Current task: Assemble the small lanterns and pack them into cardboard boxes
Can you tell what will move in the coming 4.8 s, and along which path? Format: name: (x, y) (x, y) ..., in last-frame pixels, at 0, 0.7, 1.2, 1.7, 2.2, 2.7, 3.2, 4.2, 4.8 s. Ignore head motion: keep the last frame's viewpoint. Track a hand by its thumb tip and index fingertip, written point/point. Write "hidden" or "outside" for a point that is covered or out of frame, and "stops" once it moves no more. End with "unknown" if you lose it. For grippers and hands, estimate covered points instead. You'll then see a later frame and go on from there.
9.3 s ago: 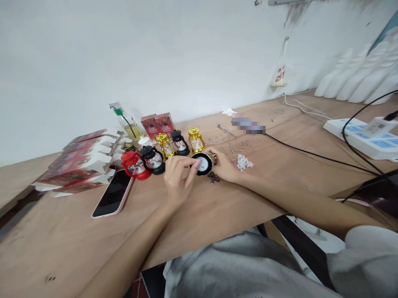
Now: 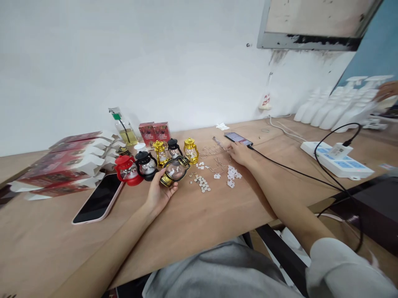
bronze mini lantern: (175, 171) (178, 171) (178, 171) (179, 172) (180, 174) (179, 174) (180, 174) (184, 178) (184, 180)
left hand: (167, 171)/(172, 170) (170, 172)/(174, 170) (170, 172)/(175, 170) (171, 172)/(175, 171) (170, 172)/(177, 170) (169, 171)/(177, 171) (169, 171)/(177, 173) (174, 171)/(182, 174) (173, 175)/(181, 176)
right hand: (230, 152)/(230, 149) (227, 153)/(232, 147) (222, 152)/(236, 148) (224, 150)/(234, 147) (196, 173)/(197, 154) (197, 176)/(197, 154) (200, 173)/(196, 155) (202, 178)/(193, 165) (200, 182)/(194, 166)

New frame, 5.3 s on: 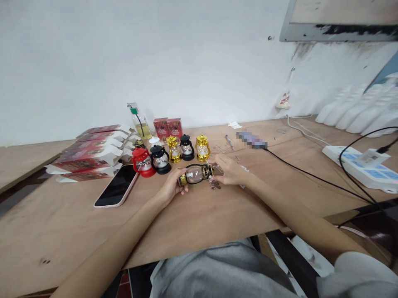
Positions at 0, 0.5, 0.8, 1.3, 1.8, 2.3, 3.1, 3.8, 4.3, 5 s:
bronze mini lantern: (195, 175) (195, 170) (193, 175) (192, 178) (194, 174) (186, 164) (195, 173) (181, 163) (186, 157) (197, 161)
left hand: (189, 169)/(188, 173) (191, 172)/(186, 172) (187, 176)/(185, 172) (185, 178)/(185, 174) (188, 176)/(188, 176) (189, 174)/(179, 164) (197, 184)/(190, 175) (183, 172)/(172, 157) (185, 167)/(187, 160) (185, 164)/(181, 169)
right hand: (210, 178)/(209, 166) (209, 170)/(210, 161) (210, 173)/(211, 170) (211, 176)/(202, 167) (212, 171)/(207, 160) (213, 169)/(207, 158) (203, 173)/(200, 159) (203, 184)/(195, 179) (200, 190)/(193, 187) (201, 187)/(192, 181)

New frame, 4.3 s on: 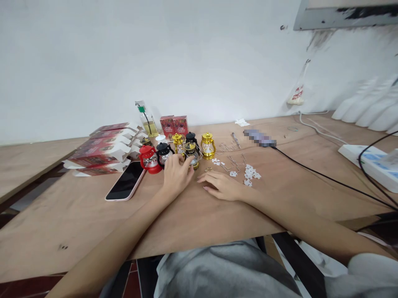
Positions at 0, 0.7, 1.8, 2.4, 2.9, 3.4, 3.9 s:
bronze mini lantern: (192, 155) (203, 159) (197, 154) (212, 160) (217, 156) (215, 155) (200, 171)
left hand: (190, 165)/(192, 157) (191, 162)/(186, 166) (193, 163)/(182, 172) (207, 170)/(191, 182) (205, 172)/(196, 176) (199, 173)/(207, 156) unknown
right hand: (205, 187)/(198, 184) (205, 185)/(197, 179) (209, 176)/(200, 161) (209, 168)/(215, 150) (217, 162)/(216, 147) (210, 164)/(214, 147) (199, 177)/(199, 161)

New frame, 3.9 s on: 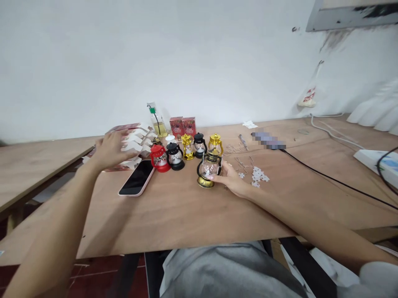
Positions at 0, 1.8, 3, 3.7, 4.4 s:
bronze mini lantern: (209, 171) (202, 179) stops
red and white cardboard box: hidden hidden (194, 107) (191, 109) (184, 103)
right hand: (207, 177)/(207, 161) (190, 141)/(190, 123) (207, 109)/(213, 85) (196, 120)/(195, 126) (192, 120)/(185, 121)

